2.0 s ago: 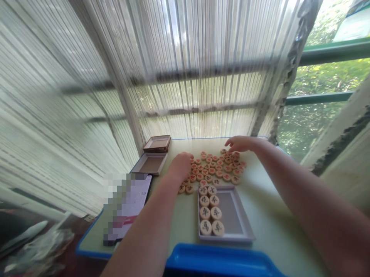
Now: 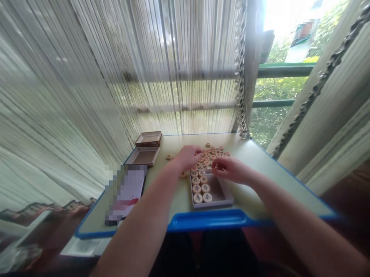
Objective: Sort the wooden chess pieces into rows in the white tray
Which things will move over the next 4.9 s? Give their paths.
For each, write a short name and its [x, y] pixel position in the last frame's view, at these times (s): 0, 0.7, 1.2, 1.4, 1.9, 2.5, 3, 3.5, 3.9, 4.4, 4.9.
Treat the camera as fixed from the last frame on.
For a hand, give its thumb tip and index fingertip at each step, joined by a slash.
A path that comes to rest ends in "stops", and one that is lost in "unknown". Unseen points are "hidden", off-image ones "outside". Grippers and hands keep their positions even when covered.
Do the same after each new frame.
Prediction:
round wooden chess piece with red character: hidden hidden hidden hidden hidden hidden hidden [212, 151] [215, 152] [215, 175] [215, 177]
left hand: [203, 153]/[205, 154] [204, 156]/[204, 158] [196, 156]/[201, 155] [199, 159]/[201, 159] [203, 157]/[201, 158] [203, 157]/[200, 158] [203, 158]/[201, 156] [215, 153]/[214, 153] [215, 153]/[213, 152] [201, 153]/[196, 153] [196, 161]/[194, 161]
right hand: [214, 169]/[212, 169] [216, 176]/[211, 175] [217, 173]/[213, 174] [217, 173]/[213, 174] [217, 165]/[214, 166] [226, 155]/[222, 155] [222, 156]/[218, 157] [216, 153]/[213, 150] [217, 156]/[216, 152] [219, 183]/[216, 180] [219, 183]/[214, 180]

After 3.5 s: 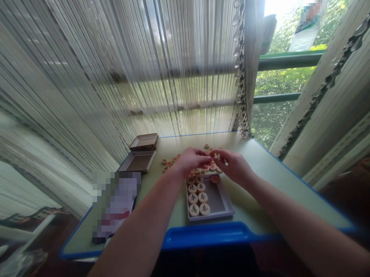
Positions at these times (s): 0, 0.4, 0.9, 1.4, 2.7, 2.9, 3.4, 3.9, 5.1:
round wooden chess piece with red character: [210, 156] [214, 157] [215, 183] [214, 185] [216, 185] stops
left hand: [213, 159]/[212, 158] [213, 159]/[211, 157] [197, 159]/[193, 159] [192, 168]/[191, 168] [195, 169]/[192, 176] [195, 169]/[192, 176] [195, 168]/[193, 175] [194, 160]/[201, 159] [202, 161]/[204, 160]
right hand: [214, 159]/[211, 155] [216, 162]/[215, 158] [218, 193]/[215, 188] [218, 193]/[213, 189] [222, 191]/[215, 189] [222, 191]/[215, 189] [217, 178]/[213, 177] [216, 164]/[213, 164] [212, 164]/[214, 163]

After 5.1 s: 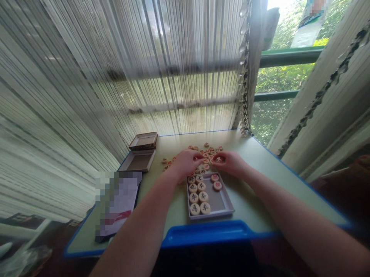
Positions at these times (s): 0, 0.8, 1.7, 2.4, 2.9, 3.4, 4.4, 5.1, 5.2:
round wooden chess piece with red character: hidden [211, 160] [216, 180] stops
left hand: [203, 160]/[204, 160] [212, 161]/[212, 159] [209, 176]/[215, 177] [198, 168]/[206, 169] [207, 160]/[209, 153] [198, 166]/[207, 161] [199, 168]/[210, 169] [194, 159]/[202, 158] [194, 159]/[203, 158]
right hand: [212, 163]/[214, 162] [213, 166]/[211, 160] [216, 181]/[217, 176] [221, 168]/[219, 166] [223, 164]/[220, 161] [220, 164]/[221, 163] [221, 164]/[221, 162] [224, 165]/[221, 161] [225, 166]/[220, 161]

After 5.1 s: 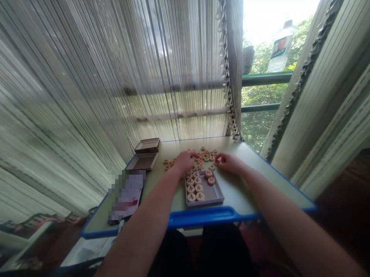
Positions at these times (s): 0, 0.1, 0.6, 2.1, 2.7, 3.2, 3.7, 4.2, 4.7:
left hand: [192, 159]/[199, 158] [192, 159]/[199, 159] [189, 161]/[195, 158] [166, 161]/[170, 156] [173, 163]/[175, 162] [169, 168]/[168, 163] [174, 166]/[171, 166] [181, 154]/[175, 156] [179, 153]/[176, 157]
right hand: [218, 164]/[215, 162] [218, 165]/[215, 162] [217, 167]/[215, 164] [187, 155]/[182, 156] [185, 161]/[181, 163] [191, 158]/[186, 158] [191, 158]/[186, 160] [181, 157]/[177, 154] [179, 157]/[176, 156]

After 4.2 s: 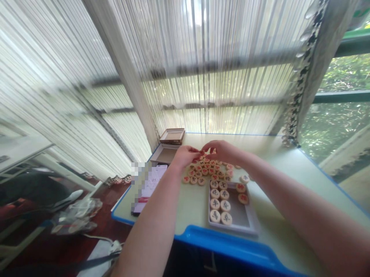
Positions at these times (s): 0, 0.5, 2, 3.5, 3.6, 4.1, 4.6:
round wooden chess piece with red character: [202, 152] [201, 154] hidden [244, 192] stops
left hand: [207, 154]/[199, 154] [205, 152]/[201, 155] [236, 168]/[234, 167] [241, 197]/[242, 196] [240, 197]/[242, 197] [238, 194]/[243, 197] [231, 179]/[242, 183]
right hand: [207, 157]/[202, 153] [204, 157]/[200, 154] [259, 188]/[256, 177] [247, 201]/[246, 195] stops

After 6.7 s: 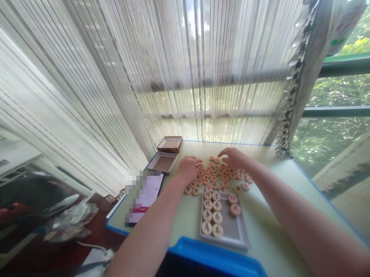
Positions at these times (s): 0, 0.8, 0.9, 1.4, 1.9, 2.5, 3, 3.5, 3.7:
round wooden chess piece: hidden hidden hidden hidden [231, 166] [243, 204] [240, 232] [238, 235] [237, 234]
left hand: [203, 165]/[203, 164] [211, 168]/[214, 168] [213, 167]/[216, 166] [226, 167]/[223, 165] [233, 166]/[231, 163] [240, 206]/[237, 197] [223, 222]/[223, 214] [226, 231]/[224, 222] [228, 237]/[225, 228]
right hand: [223, 159]/[217, 157] [240, 166]/[231, 160] [245, 170]/[236, 162] [243, 171]/[236, 169] [232, 171]/[230, 166] [247, 213]/[240, 203] [238, 237]/[232, 229] [243, 242]/[236, 237] [241, 243]/[233, 237]

